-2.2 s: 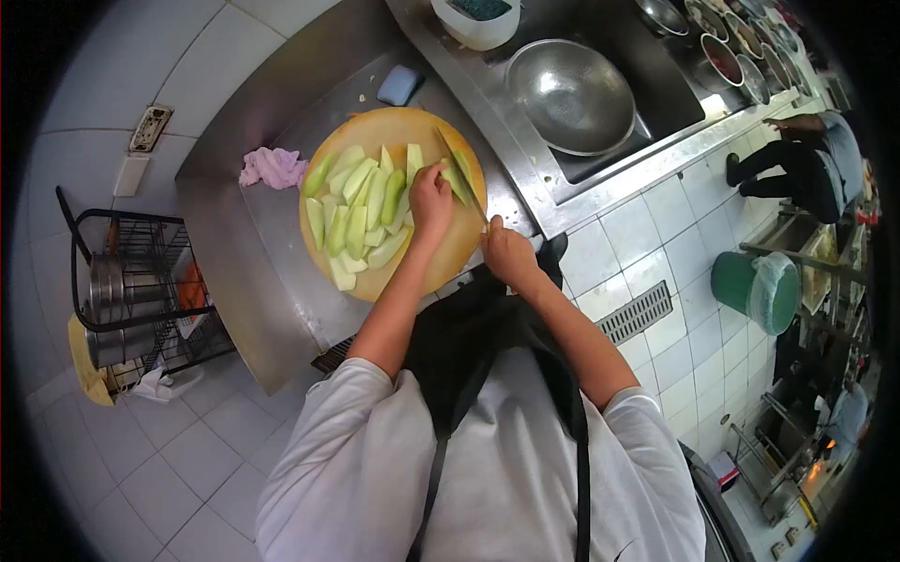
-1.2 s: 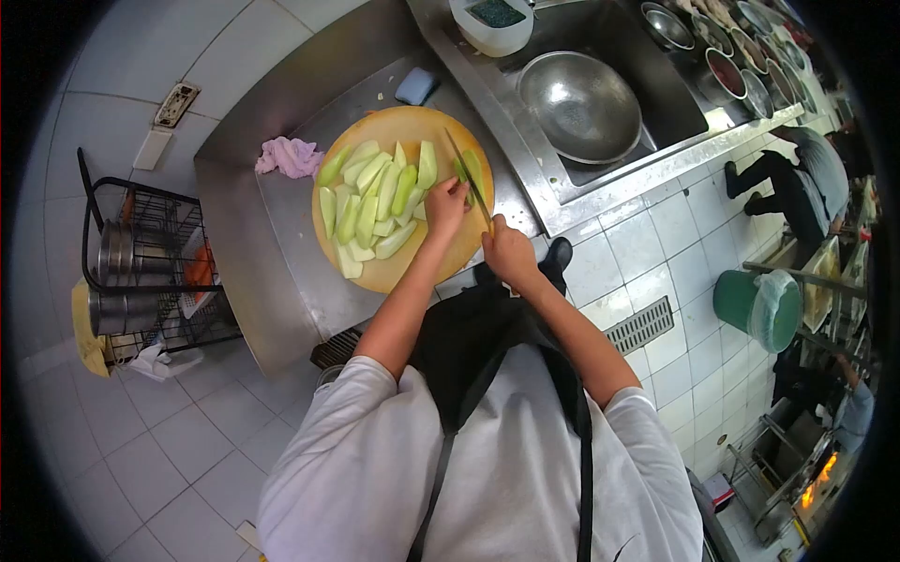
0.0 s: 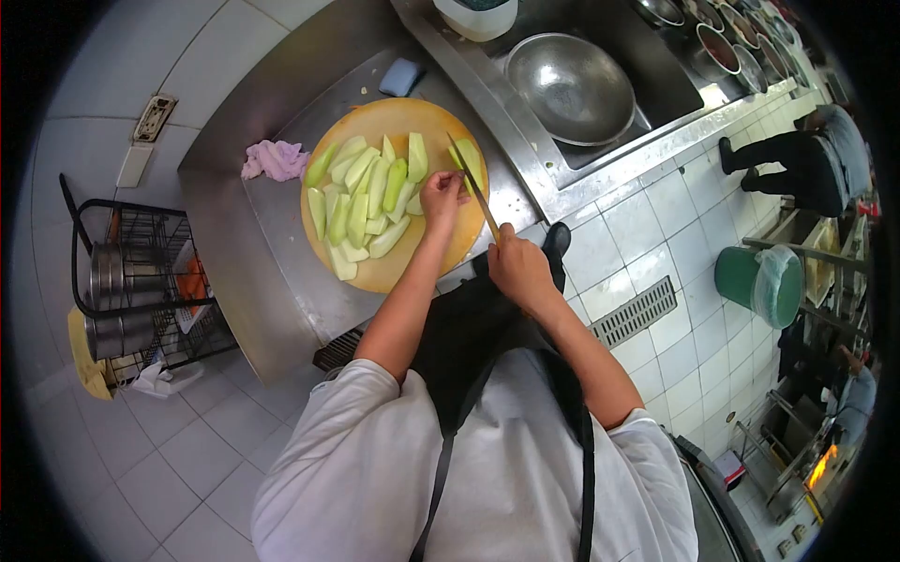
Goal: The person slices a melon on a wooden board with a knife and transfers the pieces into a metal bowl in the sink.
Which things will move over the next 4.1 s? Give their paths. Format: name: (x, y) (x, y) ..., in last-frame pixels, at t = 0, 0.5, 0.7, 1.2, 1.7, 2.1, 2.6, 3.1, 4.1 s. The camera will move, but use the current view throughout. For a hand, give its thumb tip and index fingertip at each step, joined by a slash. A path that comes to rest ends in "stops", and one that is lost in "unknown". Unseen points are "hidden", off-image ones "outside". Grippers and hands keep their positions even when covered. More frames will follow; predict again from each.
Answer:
yellow-handled kitchen knife: (484, 208) (482, 207) (482, 205) (477, 199) (476, 195) (473, 202) (489, 200) (517, 214) (503, 230)
green melon wedge: (461, 166) (461, 167) (460, 166) (461, 166) (462, 165) (460, 168) (457, 167) (442, 181) (455, 185)
left hand: (461, 173)/(460, 175) (460, 172)/(458, 170) (460, 172)/(459, 170) (457, 173)/(457, 172) (458, 172)/(458, 172) (453, 175)/(453, 176) (455, 176)/(442, 172) (444, 200)/(435, 188) (467, 199)/(448, 178)
right hand: (494, 249)/(506, 243) (497, 247)/(505, 243) (496, 244)/(504, 240) (491, 237)/(498, 232) (489, 231)/(497, 227) (482, 229)/(490, 226) (490, 223)/(507, 220) (528, 255)/(543, 254) (519, 269)/(532, 264)

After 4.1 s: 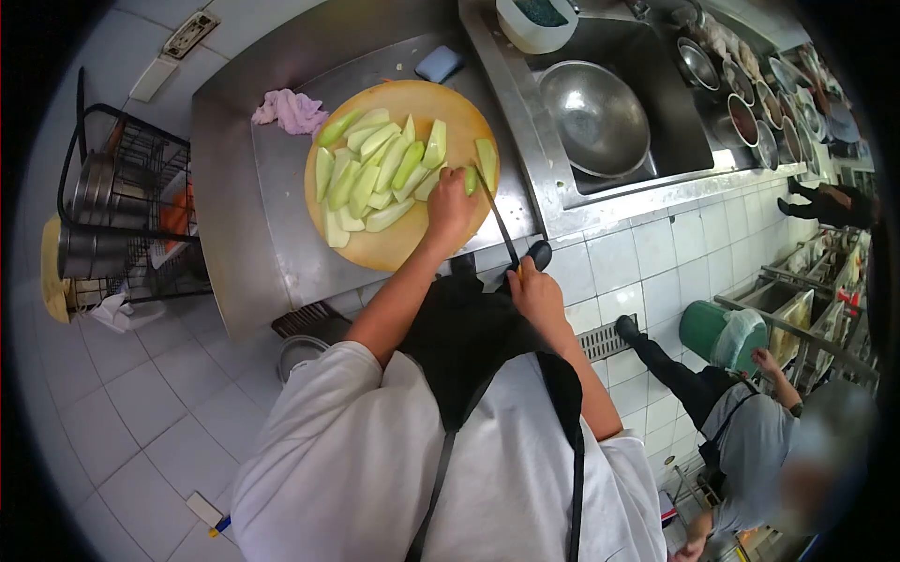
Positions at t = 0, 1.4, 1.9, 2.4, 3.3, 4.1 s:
yellow-handled kitchen knife: (505, 233) (521, 241) (520, 246) (502, 247) (494, 246) (502, 243)
right hand: (512, 273)/(525, 272) (531, 282)/(544, 278) (527, 280)/(540, 276) (505, 286)/(518, 280) (501, 288)/(512, 287) (512, 282)/(523, 281)

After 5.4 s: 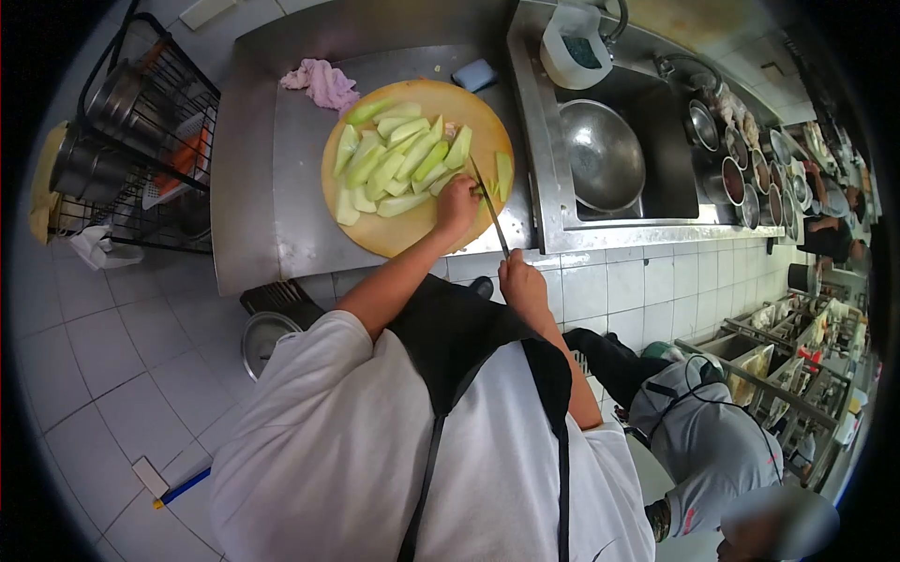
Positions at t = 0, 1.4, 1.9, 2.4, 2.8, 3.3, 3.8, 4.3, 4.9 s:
yellow-handled kitchen knife: (498, 229) (493, 243) (493, 229) (493, 231) (492, 240) (489, 237) (489, 245) stops
right hand: (503, 263)/(513, 265) (497, 279)/(507, 279) (496, 258)/(506, 260) (493, 264)/(504, 267) (493, 274)/(503, 277) (487, 266)/(498, 269) (489, 276)/(500, 278) (489, 268)/(499, 271) (487, 277)/(497, 281)

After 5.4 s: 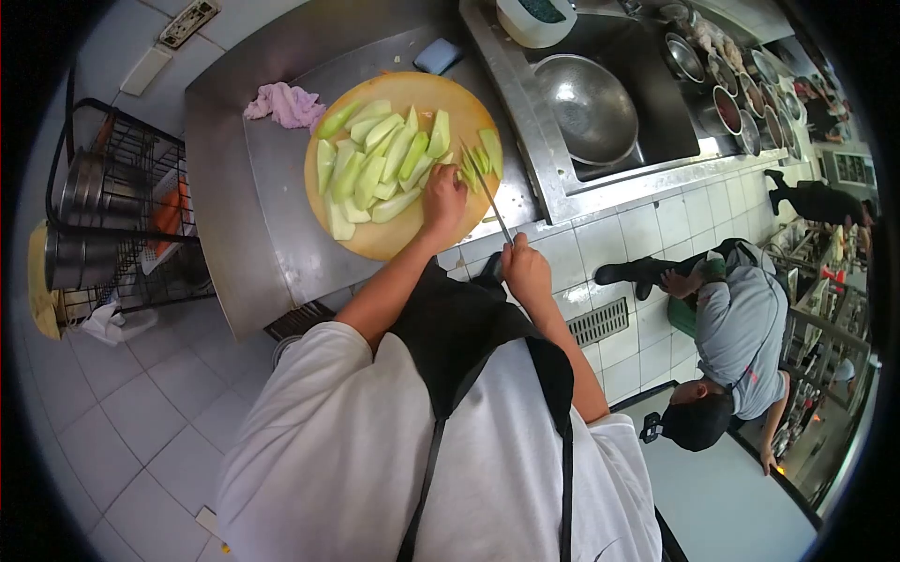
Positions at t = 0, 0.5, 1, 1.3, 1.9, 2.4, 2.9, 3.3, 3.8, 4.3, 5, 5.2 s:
yellow-handled kitchen knife: (499, 218) (521, 214) (529, 224) (516, 224) (513, 228) (528, 230) (521, 224) (531, 228) (528, 225) (499, 232) (485, 224) (500, 219)
flat pale green melon slice: (492, 152) (492, 152) (492, 152) (492, 152) (492, 152) (492, 152) (492, 152) (492, 148) (487, 139) (472, 155) (449, 180) (451, 175)
left hand: (457, 180)/(456, 169) (501, 225)/(504, 220) (489, 192)/(490, 185) (464, 184)/(455, 161) (428, 171)/(440, 147) (476, 169)/(464, 147) (490, 167)/(478, 150) (504, 167)/(495, 143) (483, 154)/(492, 138) (396, 166)/(395, 153) (435, 200)/(428, 182) (456, 193)/(452, 178)
right hand: (506, 248)/(518, 250) (524, 249)/(535, 250) (531, 259)/(540, 263) (522, 258)/(532, 261) (522, 266)/(533, 267) (530, 261)/(539, 266) (526, 257)/(536, 261) (531, 259)/(539, 269) (528, 257)/(536, 263) (526, 262)/(537, 261) (505, 256)/(517, 256) (516, 256)/(524, 254)

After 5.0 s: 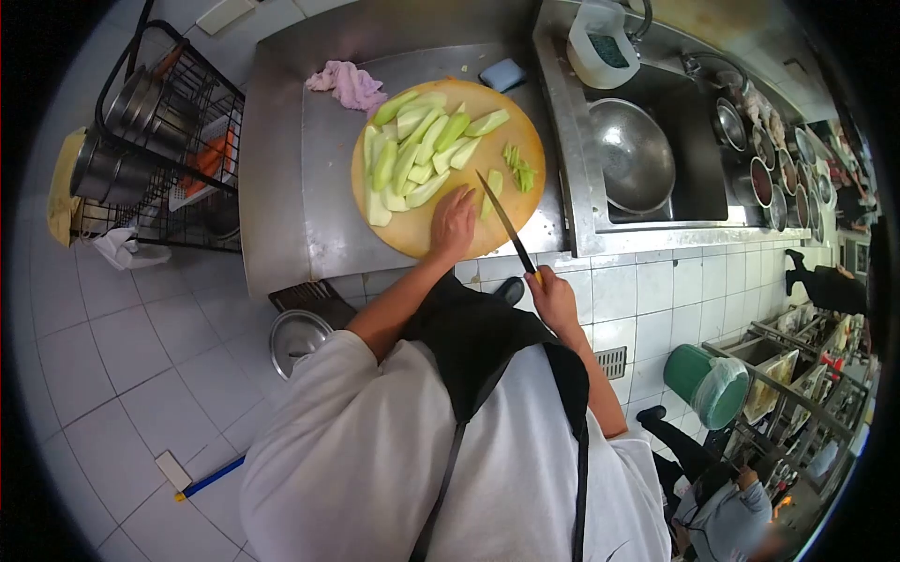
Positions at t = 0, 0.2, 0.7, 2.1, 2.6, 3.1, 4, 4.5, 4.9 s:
yellow-handled kitchen knife: (516, 242) (531, 241) (531, 240) (529, 227) (530, 244) (528, 232) (524, 245) (526, 250) (524, 229)
flat pale green melon slice: (491, 192) (494, 188) (505, 190) (503, 198) (504, 193) (501, 201) (500, 205) (500, 208) hidden
left hand: (474, 208)/(471, 191) (495, 207)/(495, 192) (505, 206)/(506, 189) (502, 206)/(502, 190) (503, 206)/(503, 190) (499, 204)/(498, 195) (500, 212)/(498, 198) (501, 212)/(498, 198) (502, 211)/(499, 206)
right hand: (529, 276)/(539, 278) (538, 278)/(546, 278) (537, 275)/(545, 275) (535, 255)/(542, 256) (536, 276)/(545, 277) (532, 262)/(541, 264) (530, 275)/(539, 277) (534, 285)/(543, 286) (530, 260)/(538, 263)

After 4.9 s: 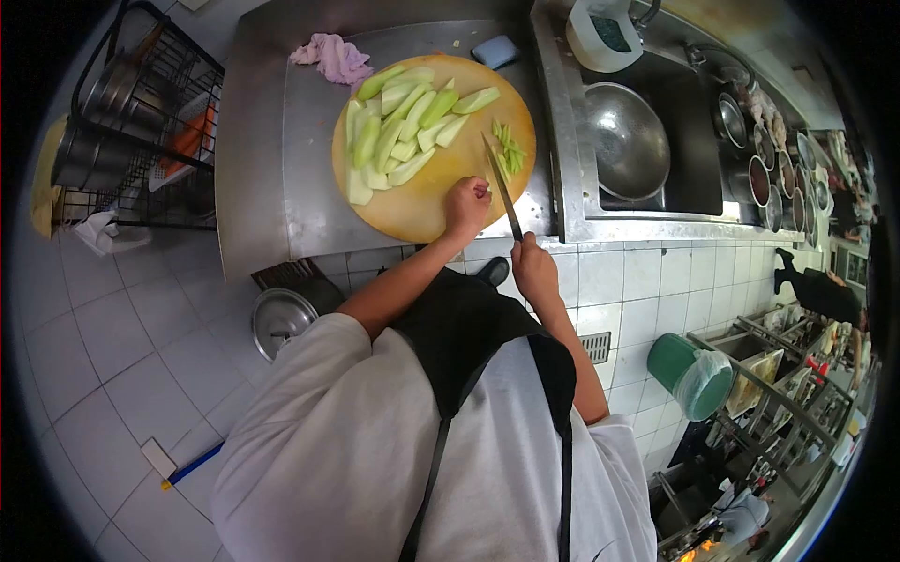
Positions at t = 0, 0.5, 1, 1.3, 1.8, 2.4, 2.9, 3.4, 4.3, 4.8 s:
yellow-handled kitchen knife: (510, 212) (509, 234) (531, 196) (545, 213) (515, 211) (574, 196) (646, 255) (609, 240) (542, 241) (520, 230)
bunch of thin melon strips: (508, 149) (508, 149) (508, 149) (508, 150) (509, 139) (584, 126) (616, 144) stops
left hand: (488, 192)/(485, 186) (487, 193)/(483, 191) (492, 189)/(487, 181) (514, 169)/(494, 141) (517, 149)/(513, 128) (601, 122)/(599, 102) (643, 70)/(647, 79) (430, 95)/(421, 88) (509, 164)/(519, 165) (491, 158)/(503, 134)
right hand: (515, 245)/(524, 247) (515, 265)/(523, 266) (537, 226)/(546, 230) (538, 232)/(541, 240) (514, 224)/(509, 231) (568, 210)/(563, 217) (638, 270)/(626, 273) (596, 264)/(592, 271) (532, 267)/(535, 276) (517, 264)/(526, 271)

